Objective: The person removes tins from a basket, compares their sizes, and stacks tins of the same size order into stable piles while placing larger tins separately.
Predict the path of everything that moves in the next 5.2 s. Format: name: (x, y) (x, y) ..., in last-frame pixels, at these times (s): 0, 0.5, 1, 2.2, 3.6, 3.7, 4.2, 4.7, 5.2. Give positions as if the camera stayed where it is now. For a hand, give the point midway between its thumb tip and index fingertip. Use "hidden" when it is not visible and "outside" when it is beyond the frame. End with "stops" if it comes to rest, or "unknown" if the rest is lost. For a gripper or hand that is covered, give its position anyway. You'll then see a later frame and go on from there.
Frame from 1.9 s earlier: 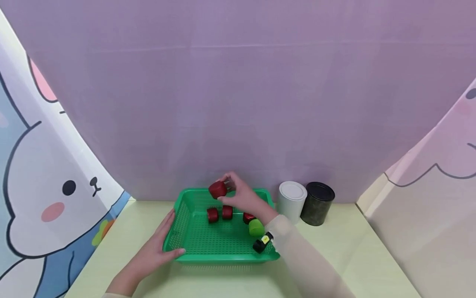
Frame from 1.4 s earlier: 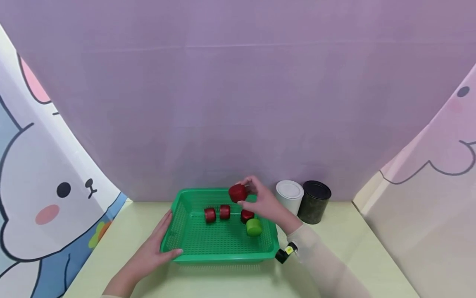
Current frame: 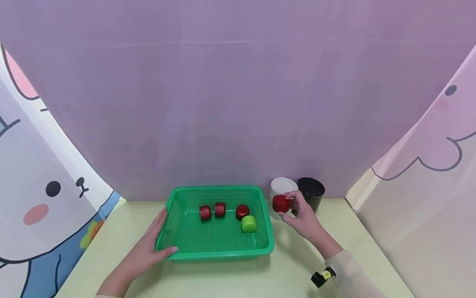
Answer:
small red tin: (280, 204) (287, 211) (286, 218) (287, 223) (285, 223) (285, 223) (285, 223) hidden hidden
right hand: (282, 207) (288, 216) (286, 223) (285, 228) (283, 219) (282, 217) (269, 212) (250, 216) (245, 219)

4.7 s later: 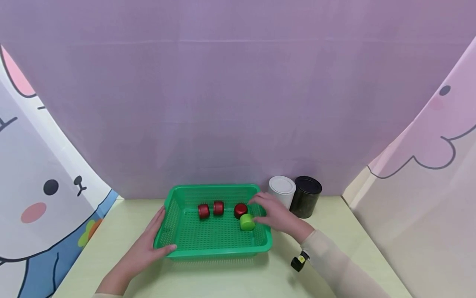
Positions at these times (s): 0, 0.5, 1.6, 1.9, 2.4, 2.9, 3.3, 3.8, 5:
small green tin: (247, 222) (247, 222) (246, 223) (246, 224) (245, 225) (239, 214) (242, 206) (254, 202) (278, 207)
right hand: (248, 214) (244, 217) (243, 224) (243, 226) (241, 226) (236, 214) (240, 206) (250, 202) (275, 207)

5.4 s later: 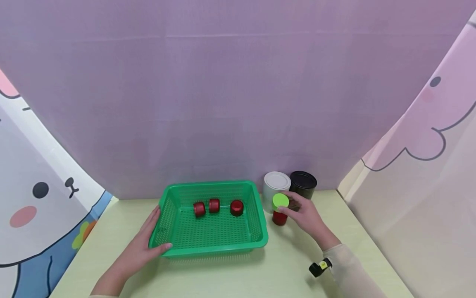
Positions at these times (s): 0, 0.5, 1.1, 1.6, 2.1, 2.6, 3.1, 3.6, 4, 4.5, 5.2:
right hand: (278, 202) (281, 204) (281, 206) (280, 207) (280, 208) (280, 209) (281, 208) (282, 205) (280, 203) (271, 202) (241, 198)

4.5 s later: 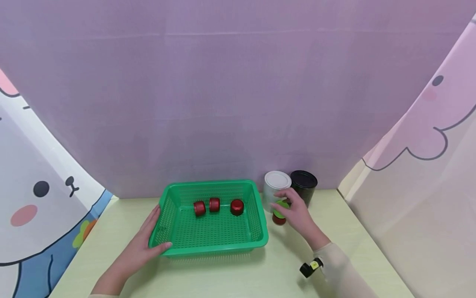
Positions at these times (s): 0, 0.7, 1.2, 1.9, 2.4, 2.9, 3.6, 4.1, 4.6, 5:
small red tin: (214, 204) (214, 204) (214, 204) (214, 204) (214, 204) (214, 207) (216, 209) (216, 205) (215, 198) (214, 194)
right hand: (272, 201) (241, 197) (223, 193) (208, 194) (206, 202) (207, 211) (209, 214) (208, 210) (208, 202) (207, 199)

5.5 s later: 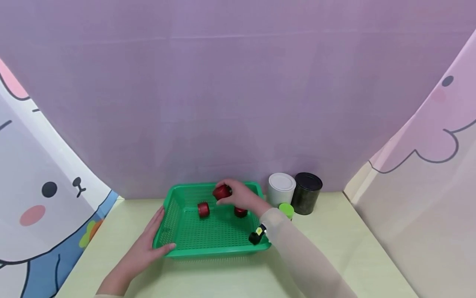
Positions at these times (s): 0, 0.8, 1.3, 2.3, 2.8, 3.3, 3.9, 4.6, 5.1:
small red tin: (222, 192) (240, 197) (251, 196) (276, 200) (284, 201) (285, 201) (287, 203) stops
right hand: (214, 195) (234, 197) (244, 198) (271, 201) (278, 201) (281, 202) (283, 204) stops

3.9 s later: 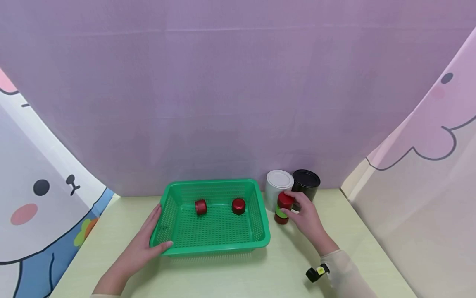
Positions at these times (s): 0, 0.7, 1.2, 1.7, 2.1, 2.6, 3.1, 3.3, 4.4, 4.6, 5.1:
right hand: (281, 202) (282, 203) (282, 203) (282, 203) (283, 203) (285, 200) (274, 195) (264, 194) (207, 193) (202, 192) (194, 199)

